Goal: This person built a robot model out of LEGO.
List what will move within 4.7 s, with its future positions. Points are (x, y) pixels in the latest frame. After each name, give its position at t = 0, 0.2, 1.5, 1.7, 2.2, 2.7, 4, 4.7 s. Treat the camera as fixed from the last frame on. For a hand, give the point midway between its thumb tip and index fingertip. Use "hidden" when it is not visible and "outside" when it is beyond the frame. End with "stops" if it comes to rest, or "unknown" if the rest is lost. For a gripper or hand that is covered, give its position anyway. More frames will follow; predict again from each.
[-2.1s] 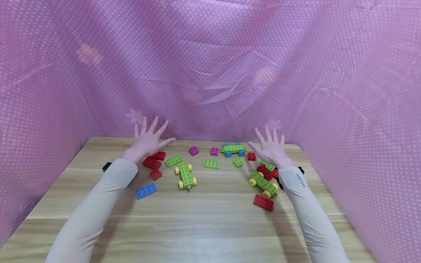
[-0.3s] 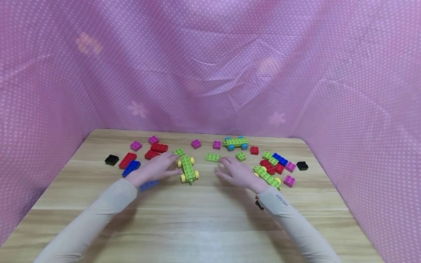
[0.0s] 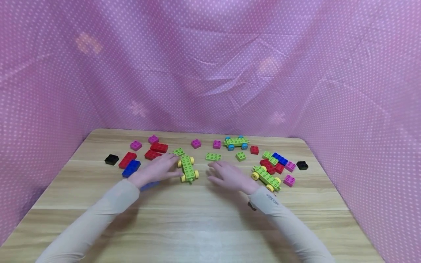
green car base with yellow wheels: (188, 169) (188, 169) (194, 172) (195, 173) (198, 175) (199, 176) stops
left hand: (179, 165) (179, 165) (185, 172) (187, 174) (189, 175) (191, 176) (192, 183) (193, 185)
right hand: (205, 171) (201, 174) (199, 179) (200, 180) (201, 182) (202, 183) (205, 184) (206, 182)

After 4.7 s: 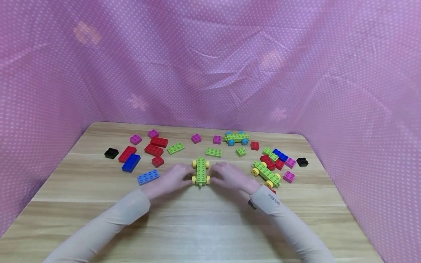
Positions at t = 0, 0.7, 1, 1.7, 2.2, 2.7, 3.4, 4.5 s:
magenta square brick: (196, 138) (196, 138) (196, 138) (196, 140) (199, 144) (199, 144) (202, 145) (207, 157)
right hand: (206, 177) (204, 147) (200, 143) (195, 141) (195, 146) (195, 146) (198, 145) (203, 159)

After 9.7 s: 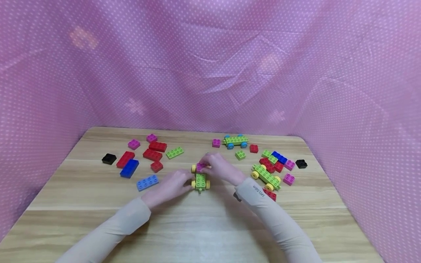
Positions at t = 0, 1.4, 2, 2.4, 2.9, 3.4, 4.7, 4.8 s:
left hand: (193, 185) (193, 185) (193, 184) (192, 185) (183, 160) (178, 153) (178, 159) (178, 157)

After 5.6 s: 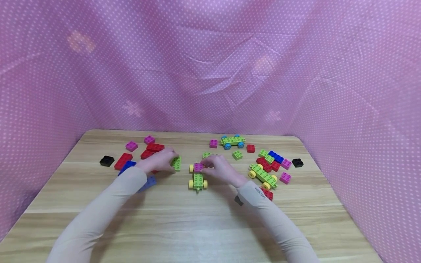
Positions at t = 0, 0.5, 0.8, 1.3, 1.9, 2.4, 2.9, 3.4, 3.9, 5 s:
green rectangular plate: (177, 163) (178, 165) (178, 165) (179, 163) (185, 164) (191, 165) (193, 165) (195, 166) stops
left hand: (175, 164) (177, 165) (177, 164) (178, 163) (183, 163) (190, 165) (192, 165) (194, 165) stops

